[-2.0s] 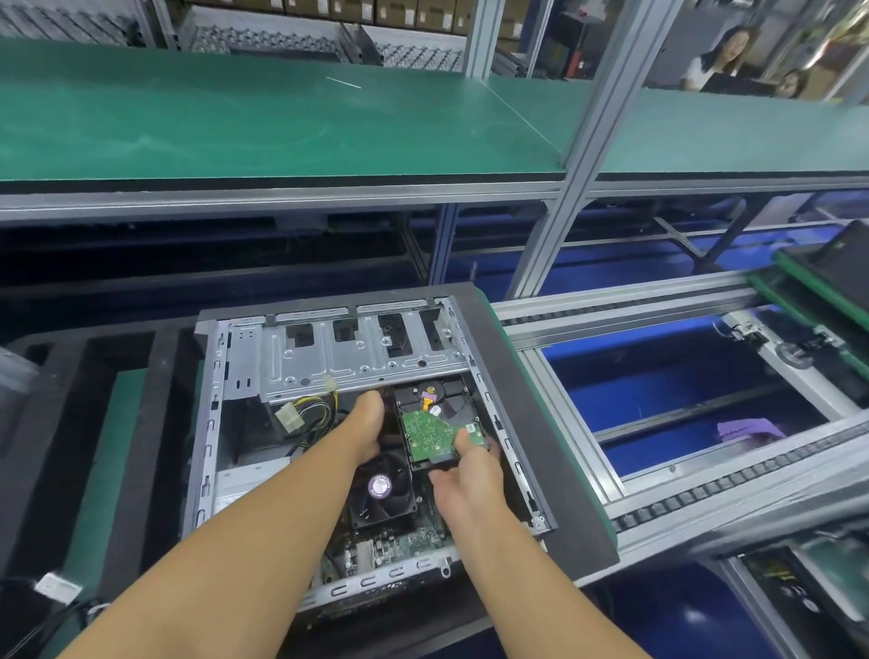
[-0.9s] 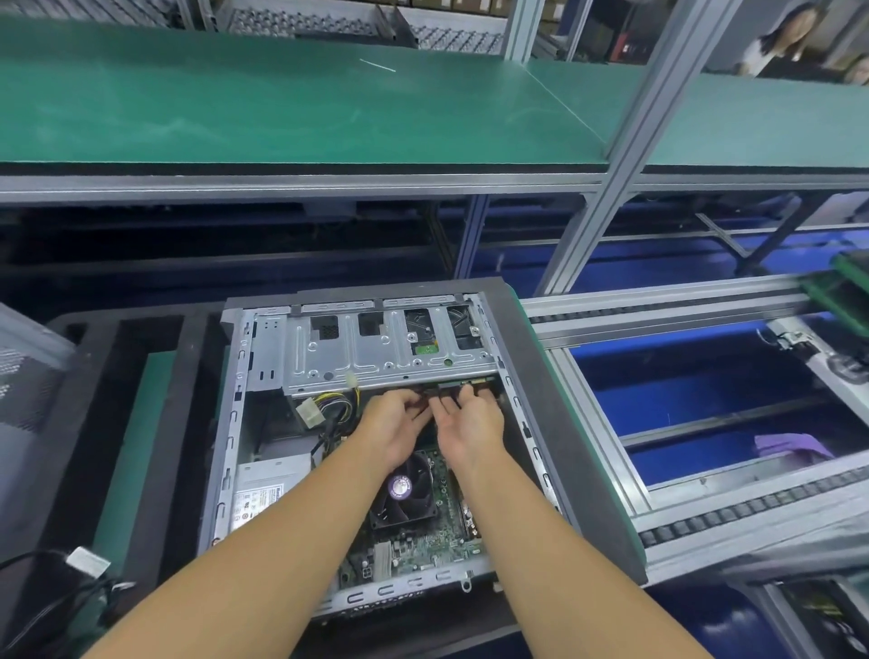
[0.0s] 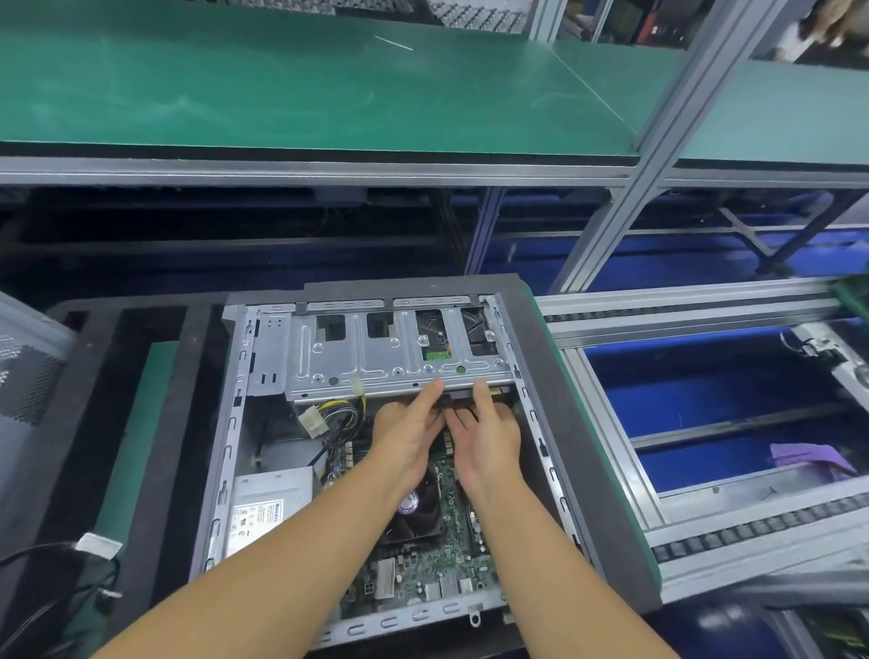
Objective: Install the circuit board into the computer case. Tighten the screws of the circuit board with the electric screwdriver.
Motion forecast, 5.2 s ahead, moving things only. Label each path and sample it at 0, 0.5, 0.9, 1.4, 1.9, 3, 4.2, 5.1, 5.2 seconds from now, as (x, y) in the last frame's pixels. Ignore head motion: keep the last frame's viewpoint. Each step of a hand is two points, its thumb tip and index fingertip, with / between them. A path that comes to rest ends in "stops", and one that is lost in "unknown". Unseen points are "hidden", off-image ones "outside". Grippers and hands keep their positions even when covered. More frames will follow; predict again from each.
left hand: (442, 383)/(437, 395) (449, 410)/(423, 406) (444, 420)/(436, 417) (294, 427)/(318, 444) outside/(1, 613) outside outside (130, 568)/(154, 554) (161, 550)/(181, 536)
right hand: (477, 381)/(487, 399) (467, 397)/(484, 403) (454, 422)/(450, 416) (319, 440)/(299, 437) (84, 592)/(14, 608) outside outside (82, 558)/(59, 545) (99, 548)/(76, 532)

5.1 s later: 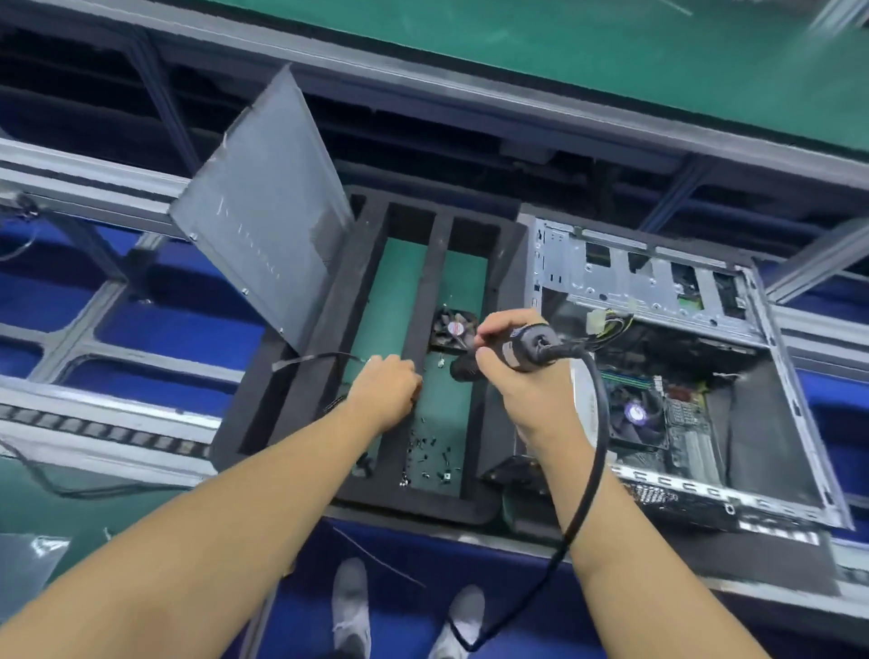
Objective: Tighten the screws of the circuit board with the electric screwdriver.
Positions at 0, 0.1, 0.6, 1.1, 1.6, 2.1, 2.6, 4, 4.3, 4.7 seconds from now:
black corded electric screwdriver: (505, 355) (503, 346) (523, 339) (535, 343) (535, 347) (527, 345) (516, 347) (523, 357) (532, 341) (677, 261)
small silver screw: hidden hidden hidden hidden hidden (448, 430) (446, 422) (440, 412) (445, 406) (496, 349)
left hand: (408, 390)/(416, 388) (426, 387)/(432, 384) (428, 411)/(433, 410) (429, 439)/(439, 435) (436, 446)/(439, 445) (442, 432)/(444, 423) (441, 422)/(448, 412) (437, 422)/(444, 414) (441, 409)/(446, 414) (490, 358)/(498, 359)
right hand: (479, 350)/(484, 333) (484, 349)/(489, 329) (486, 360)/(491, 333) (486, 364)/(495, 339) (486, 365)/(494, 340) (488, 359)/(500, 333) (488, 356)/(501, 331) (505, 355)/(521, 333) (503, 346)/(520, 321) (591, 265)/(622, 240)

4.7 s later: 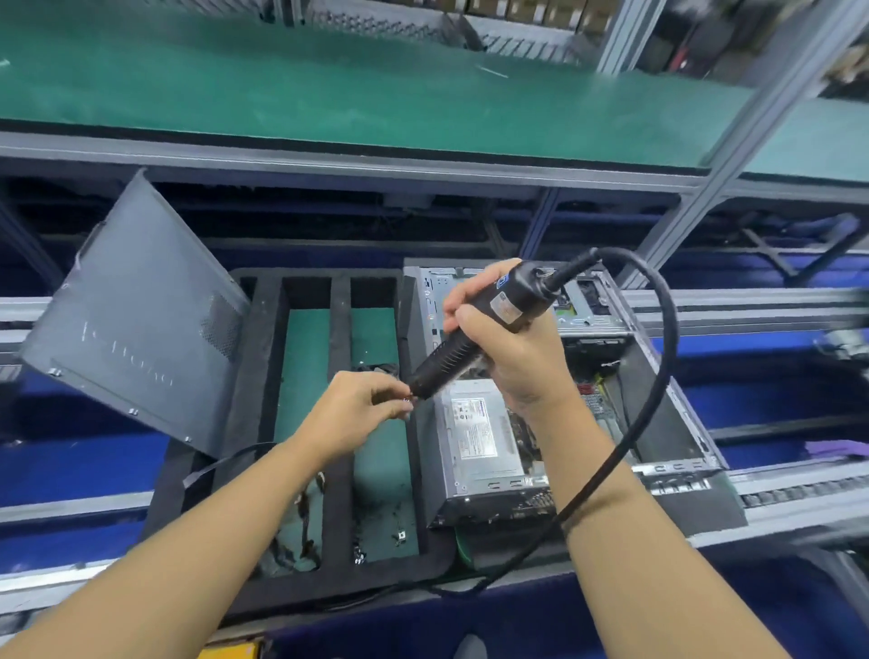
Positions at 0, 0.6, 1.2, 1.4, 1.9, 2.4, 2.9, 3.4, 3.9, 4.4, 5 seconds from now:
black corded electric screwdriver: (478, 330) (703, 230) (638, 232) (632, 234) (631, 233) (642, 233) (641, 234) (634, 233) (622, 232) stops
small silver screw: (409, 398) (584, 315) (572, 312) (569, 313) (596, 296) (591, 297) stops
left hand: (407, 408)/(412, 408) (587, 323)/(582, 325) (573, 317)/(569, 310) (563, 318)/(562, 313) (551, 351)/(566, 356) (579, 331)/(570, 347) (580, 331)/(567, 346) (575, 328)/(563, 347) (577, 330)/(571, 342) (579, 333)/(568, 344) (573, 328)/(564, 341)
right hand: (456, 315)/(472, 291) (668, 203)/(693, 192) (620, 208)/(619, 213) (615, 211)/(614, 214) (610, 210)/(612, 211) (623, 206)/(635, 202) (624, 207)/(634, 204) (614, 205)/(625, 203) (600, 207)/(609, 208) stops

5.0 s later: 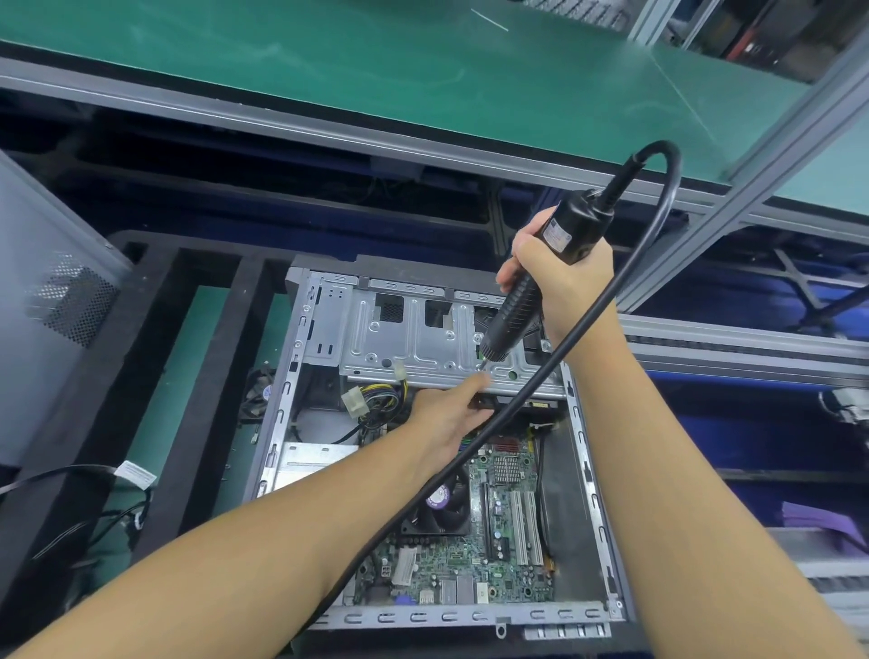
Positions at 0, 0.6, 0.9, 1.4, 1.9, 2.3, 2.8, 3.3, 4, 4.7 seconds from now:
black corded electric screwdriver: (542, 276) (542, 280) (539, 280) (567, 262) (510, 253) (275, 265) (210, 349) (285, 374) (220, 353) (237, 369)
small silver screw: hidden hidden hidden hidden hidden hidden hidden hidden (230, 403) (206, 414)
left hand: (493, 379)/(486, 390) (492, 377)/(480, 388) (493, 377)/(479, 387) (489, 369)/(472, 388) (465, 408)/(464, 421) (275, 383)/(282, 400) (241, 488)/(265, 483) (236, 504)/(258, 504) (211, 423)/(229, 408) (192, 424)/(209, 408)
right hand: (517, 239)/(522, 239) (515, 242)/(521, 246) (513, 241)/(518, 250) (535, 223)/(544, 216) (473, 217)/(479, 178) (244, 231)/(223, 221) (195, 308)/(164, 305) (273, 336)/(267, 331) (215, 294)/(218, 291) (235, 314)/(230, 309)

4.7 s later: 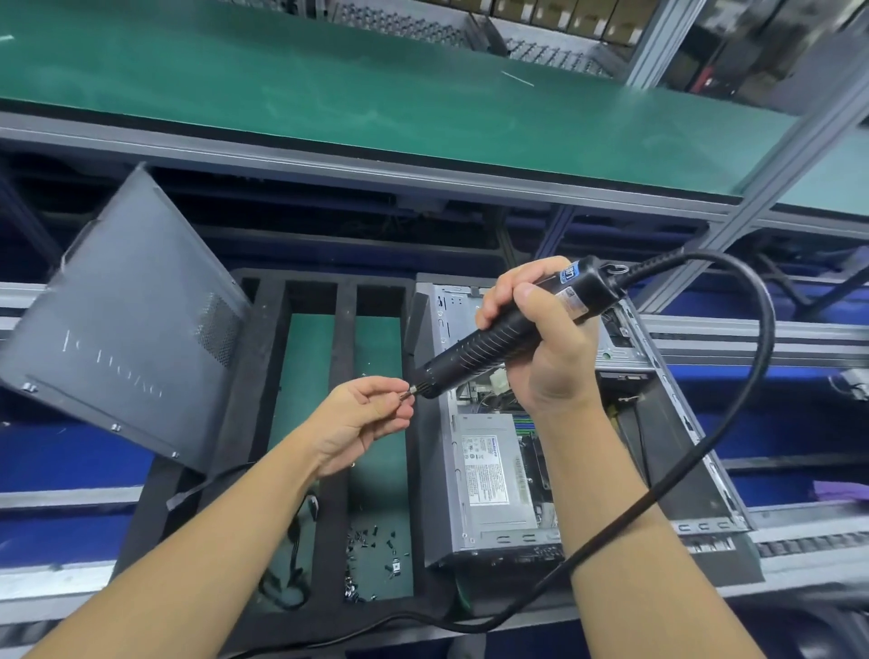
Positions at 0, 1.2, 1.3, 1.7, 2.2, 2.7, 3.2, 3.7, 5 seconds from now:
black corded electric screwdriver: (513, 329) (795, 291) (800, 292) (789, 291) (769, 280) (758, 279) (750, 279) (744, 279) (718, 270)
small silver screw: (409, 391) (708, 334) (711, 336) (706, 335) (696, 326) (689, 329) (686, 333) (683, 334) (671, 337)
left hand: (401, 399)/(408, 388) (618, 364)/(625, 371) (625, 391)/(629, 413) (628, 368)/(617, 383) (624, 369)/(620, 372) (622, 368)/(621, 370) (624, 367)/(621, 371) (626, 367)/(623, 371) (623, 367)/(615, 377)
right hand: (507, 293)/(514, 288) (769, 262)/(789, 258) (778, 264)/(792, 260) (768, 267)/(782, 262) (745, 257)/(762, 253) (734, 256)/(749, 252) (728, 257)/(742, 253) (721, 256)/(734, 252) (694, 247)/(701, 248)

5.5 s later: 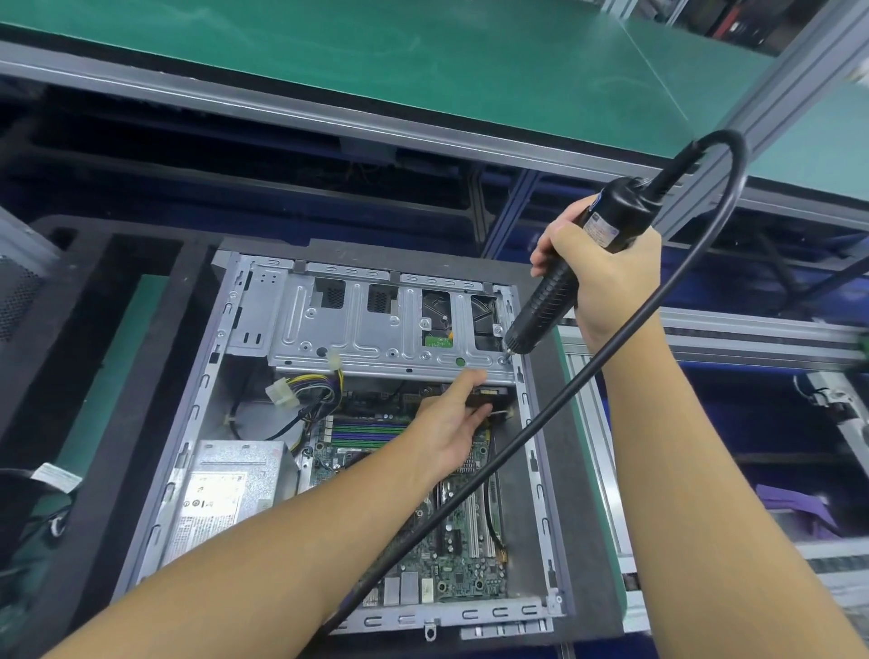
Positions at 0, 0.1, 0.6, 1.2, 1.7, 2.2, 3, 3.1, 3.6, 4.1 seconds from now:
black corded electric screwdriver: (578, 266) (579, 268) (578, 267) (579, 271) (574, 233) (249, 216) (144, 360) (157, 362) (163, 369) (120, 396)
left hand: (489, 376)/(483, 388) (490, 374)/(484, 384) (491, 378)/(484, 387) (491, 377)/(485, 383) (490, 380)/(487, 411) (201, 362)/(199, 397) (151, 405)/(156, 410) (158, 419)/(163, 416) (183, 448)/(193, 437) (201, 423)/(206, 428)
right hand: (548, 229)/(551, 230) (549, 232)/(552, 231) (549, 229)/(550, 233) (549, 232)/(551, 233) (534, 192)/(543, 184) (211, 151)/(200, 144) (128, 309)/(112, 309) (133, 317)/(126, 317) (135, 321)/(142, 324) (106, 336)/(97, 341)

